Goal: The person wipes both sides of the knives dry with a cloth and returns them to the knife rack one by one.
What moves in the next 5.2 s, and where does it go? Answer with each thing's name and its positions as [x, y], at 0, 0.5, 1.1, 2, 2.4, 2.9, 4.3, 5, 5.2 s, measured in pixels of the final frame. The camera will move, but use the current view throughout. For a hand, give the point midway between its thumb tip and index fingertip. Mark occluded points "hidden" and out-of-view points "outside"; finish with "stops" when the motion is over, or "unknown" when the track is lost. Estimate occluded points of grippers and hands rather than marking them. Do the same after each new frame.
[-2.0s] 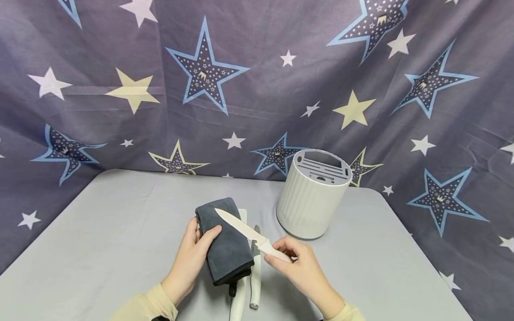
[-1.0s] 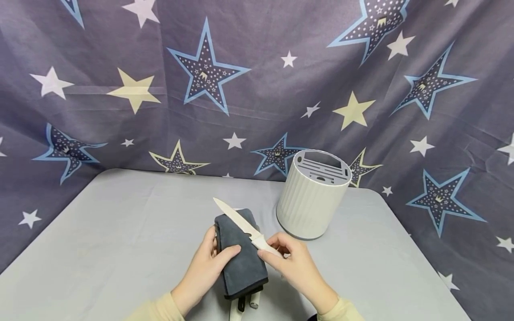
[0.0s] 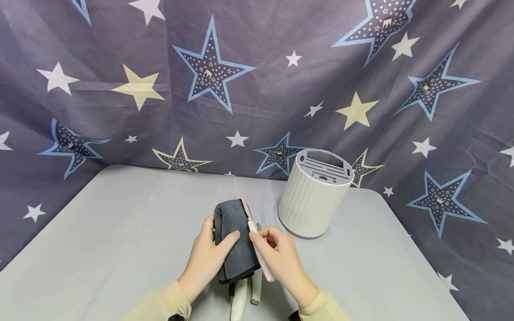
dark gray folded cloth: [236, 240] [239, 239] [241, 244] [251, 259] [255, 266] [256, 267] [243, 251] [252, 272] [254, 274]
pale pink knife: [253, 227] [255, 225] [255, 223] [262, 212] [267, 206] [267, 210] [256, 221] [267, 212] [268, 212]
left hand: [224, 219] [233, 220] [236, 225] [244, 238] [250, 246] [250, 245] [237, 231] [250, 248] [253, 252]
right hand: [247, 238] [247, 231] [248, 228] [254, 215] [261, 211] [261, 216] [250, 227] [260, 219] [262, 219]

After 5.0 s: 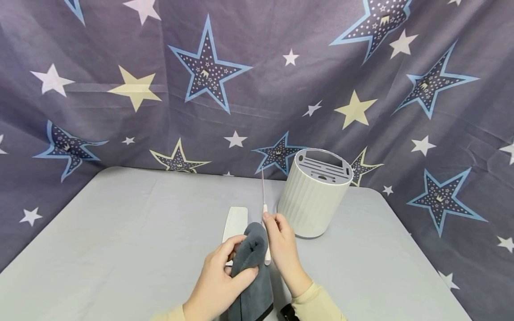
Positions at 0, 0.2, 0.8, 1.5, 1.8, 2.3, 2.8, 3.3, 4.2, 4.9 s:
dark gray folded cloth: [251, 274] [253, 276] [259, 282] [249, 272] [246, 268] [245, 265] [246, 261] [245, 250] [243, 238] [252, 248]
pale pink knife: [266, 213] [267, 212] [273, 205] [273, 200] [272, 204] [275, 205] [270, 210] [268, 216] [258, 222] [265, 215]
left hand: [249, 249] [252, 253] [256, 266] [246, 250] [242, 247] [240, 245] [241, 240] [238, 228] [238, 218] [247, 228]
right hand: [259, 220] [261, 219] [267, 213] [266, 211] [266, 212] [264, 213] [261, 216] [256, 216] [248, 219] [255, 215]

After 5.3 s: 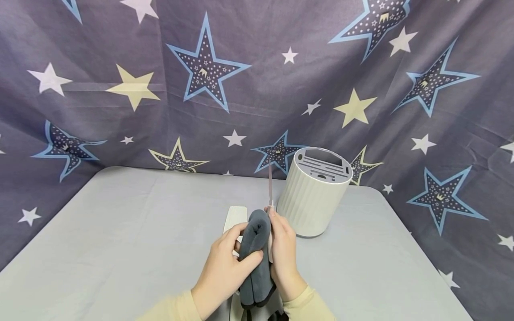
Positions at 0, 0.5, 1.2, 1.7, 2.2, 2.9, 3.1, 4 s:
dark gray folded cloth: [256, 258] [258, 267] [254, 260] [247, 248] [248, 248] [258, 261] [259, 265] [249, 243]
pale pink knife: [271, 209] [275, 207] [268, 215] [263, 218] [263, 217] [275, 204] [278, 198] [305, 174]
left hand: [252, 237] [255, 242] [250, 237] [242, 227] [243, 228] [254, 239] [256, 242] [240, 220]
right hand: [260, 209] [263, 209] [258, 216] [254, 221] [255, 218] [266, 207] [268, 203] [296, 186]

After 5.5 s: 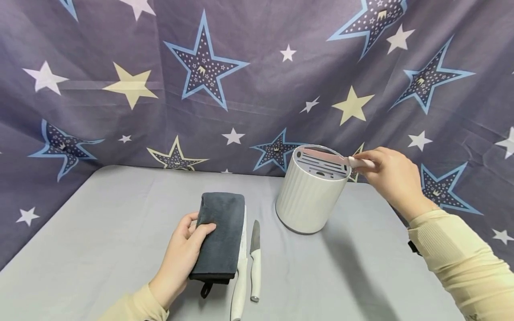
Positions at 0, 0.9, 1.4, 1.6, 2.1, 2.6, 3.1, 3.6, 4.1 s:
dark gray folded cloth: [219, 237] [214, 238] [209, 238] [210, 239] [211, 240] [211, 232] [209, 228] [207, 230] [199, 233]
pale pink knife: [345, 161] [338, 150] [320, 155] [313, 157] stops
left hand: [206, 217] [203, 218] [198, 218] [198, 218] [201, 219] [201, 212] [199, 209] [197, 211] [191, 213]
right hand: [349, 165] [339, 147] unknown

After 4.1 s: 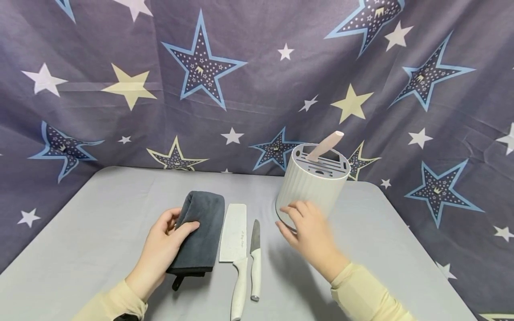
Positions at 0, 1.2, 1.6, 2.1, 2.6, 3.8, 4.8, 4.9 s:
dark gray folded cloth: [198, 233] [201, 242] [203, 243] [205, 240] [206, 239] [211, 229] [219, 213] [221, 214]
small white-handled knife: [256, 259] [256, 259] [256, 259] [261, 254] [268, 242] [270, 238] [259, 244] [260, 244]
left hand: [190, 213] [194, 223] [197, 225] [199, 223] [201, 223] [199, 222] [212, 223] [215, 225]
right hand: [273, 214] [253, 251] [250, 261] [256, 257] [263, 244] [263, 239] [253, 246] [253, 246]

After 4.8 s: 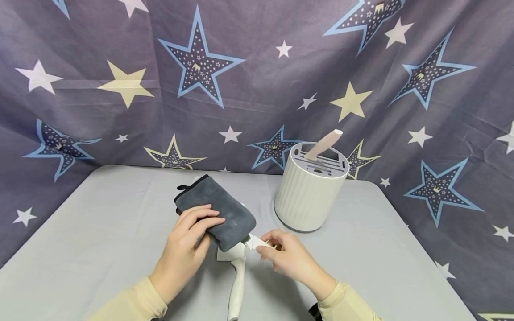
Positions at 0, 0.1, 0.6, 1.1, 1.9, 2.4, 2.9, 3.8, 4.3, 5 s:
dark gray folded cloth: [216, 212] [218, 213] [223, 220] [222, 220] [214, 215] [204, 210] [201, 210] [226, 225] [226, 226] [221, 223]
left hand: [209, 223] [211, 224] [218, 234] [219, 235] [210, 231] [202, 225] [201, 226] [224, 241] [224, 242] [219, 240]

